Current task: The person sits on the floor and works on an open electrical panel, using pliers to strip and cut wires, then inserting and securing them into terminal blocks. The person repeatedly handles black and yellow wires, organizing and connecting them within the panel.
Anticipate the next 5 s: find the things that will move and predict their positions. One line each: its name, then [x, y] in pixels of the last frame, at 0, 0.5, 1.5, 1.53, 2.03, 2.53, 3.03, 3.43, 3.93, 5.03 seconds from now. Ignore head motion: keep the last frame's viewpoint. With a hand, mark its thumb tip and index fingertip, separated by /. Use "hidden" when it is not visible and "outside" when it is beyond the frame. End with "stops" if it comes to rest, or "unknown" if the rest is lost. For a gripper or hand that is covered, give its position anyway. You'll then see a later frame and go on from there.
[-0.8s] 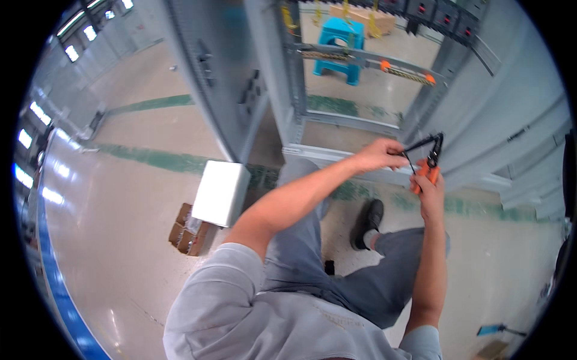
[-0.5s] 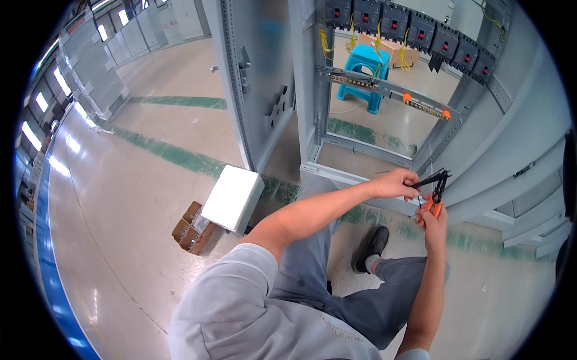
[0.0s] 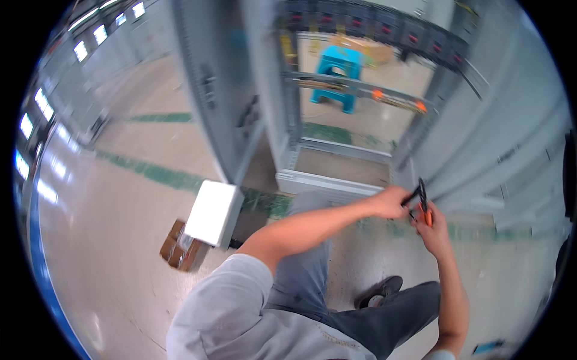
orange-handled wire stripper pliers: [426, 205] [449, 215] [469, 242] [471, 243] [495, 259] [508, 278] [523, 279] [514, 298] hidden [485, 332]
bundle of black cable ties: [409, 198] [424, 211] [456, 226] [459, 226] [488, 244] [505, 265] [513, 258] [505, 255] [517, 257] [535, 251]
left hand: [404, 208]/[401, 205] [422, 220]/[429, 215] [460, 214]/[462, 217] [464, 218]/[465, 220] [489, 244]/[492, 248] [503, 269]/[505, 273] [513, 264]/[513, 258] [501, 265]/[500, 261] [515, 263]/[514, 262] [534, 252]/[532, 253]
right hand: [415, 222]/[416, 208] [440, 234]/[439, 219] [451, 255]/[468, 230] [452, 256]/[471, 231] [481, 272]/[491, 252] [496, 289]/[507, 277] [518, 286]/[523, 276] [511, 300]/[509, 301] [456, 356]/outside [487, 329]/[481, 334]

